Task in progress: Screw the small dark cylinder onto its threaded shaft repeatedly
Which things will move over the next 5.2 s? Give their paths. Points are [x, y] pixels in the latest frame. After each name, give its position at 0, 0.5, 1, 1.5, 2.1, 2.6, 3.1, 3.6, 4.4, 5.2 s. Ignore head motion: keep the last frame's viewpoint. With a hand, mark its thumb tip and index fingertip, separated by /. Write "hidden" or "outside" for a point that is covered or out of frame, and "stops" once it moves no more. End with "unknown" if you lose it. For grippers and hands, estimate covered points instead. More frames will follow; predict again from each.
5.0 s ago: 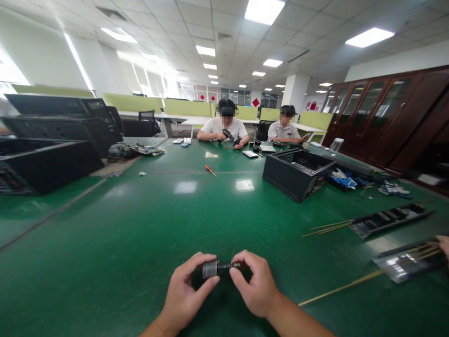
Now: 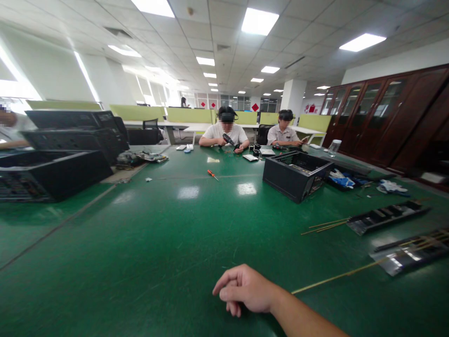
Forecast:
metal cylinder with dark shaft: hidden hidden [163, 269] [217, 268] [219, 270] [219, 271] [219, 271] [218, 271] stops
right hand: [216, 299]/[213, 299] [216, 300]/[213, 300] [217, 306]/[214, 274] [230, 283]/[228, 254] [228, 274]/[227, 269] [228, 273]/[226, 268] [228, 273]/[226, 271] [227, 273]/[226, 270] [227, 272]/[226, 271] [229, 269]/[227, 268]

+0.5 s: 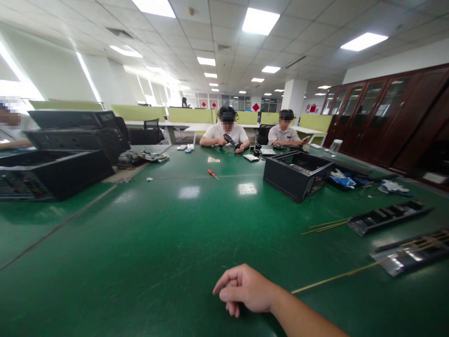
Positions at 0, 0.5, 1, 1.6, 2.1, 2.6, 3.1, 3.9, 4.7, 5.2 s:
metal cylinder with dark shaft: hidden [164, 267] [218, 267] [220, 269] [220, 269] [220, 270] [219, 269] [216, 269] stops
right hand: [217, 298]/[214, 299] [218, 304]/[214, 272] [231, 281]/[229, 253] [228, 273]/[228, 267] stops

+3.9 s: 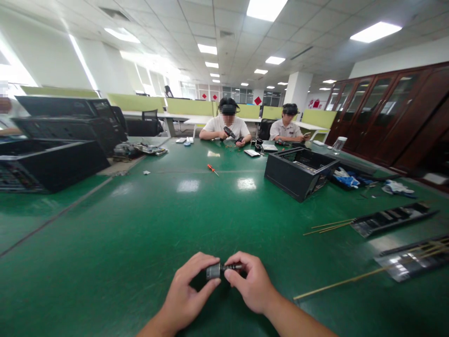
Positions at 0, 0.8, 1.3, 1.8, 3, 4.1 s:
metal cylinder with dark shaft: [214, 271] [213, 272] [213, 272] [213, 272] [210, 269] [195, 250]
left hand: [217, 278]/[220, 263] [217, 278]/[218, 263] [216, 279]/[217, 264] [216, 279]/[218, 265] [214, 276]/[215, 263] [202, 254]/[197, 243]
right hand: [226, 274]/[224, 272] [228, 271]/[226, 269] [229, 273]/[226, 270] [229, 273]/[226, 271] [232, 267]/[230, 268] [235, 262]/[234, 263]

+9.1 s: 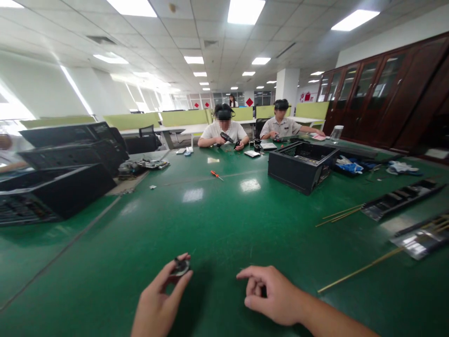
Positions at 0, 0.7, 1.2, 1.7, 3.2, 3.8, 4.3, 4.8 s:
right hand: [247, 306]/[236, 284] [250, 285]/[242, 264] [246, 282]/[243, 277] [246, 283]/[244, 279] [248, 284]/[246, 280] stops

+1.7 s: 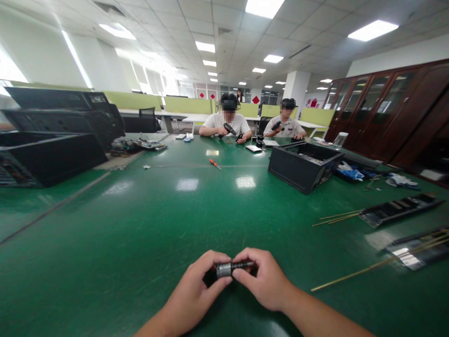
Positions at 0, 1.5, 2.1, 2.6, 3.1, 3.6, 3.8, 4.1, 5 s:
right hand: [234, 273]/[232, 268] [236, 273]/[235, 270] [237, 273]/[236, 269] [239, 273]/[236, 268] [239, 272]/[236, 268] [240, 271]/[237, 266] [241, 268]/[238, 263] stops

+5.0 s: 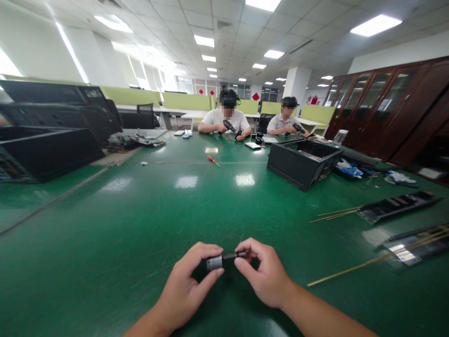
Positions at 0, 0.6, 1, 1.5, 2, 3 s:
metal cylinder with dark shaft: [215, 262] [214, 261] [213, 260] [212, 260] [211, 260] [208, 253]
small dark coil sleeve: [241, 255] [241, 253] [242, 252] [243, 251] [244, 251] [249, 244]
left hand: [218, 268]/[222, 255] [218, 267]/[220, 255] [217, 267]/[219, 255] [217, 266]/[219, 253] [216, 266]/[218, 253] [214, 258]/[214, 247]
right hand: [238, 261]/[235, 258] [239, 259]/[236, 256] [240, 258]/[237, 255] [239, 258]/[238, 254] [240, 256]/[239, 253] [245, 246]/[243, 245]

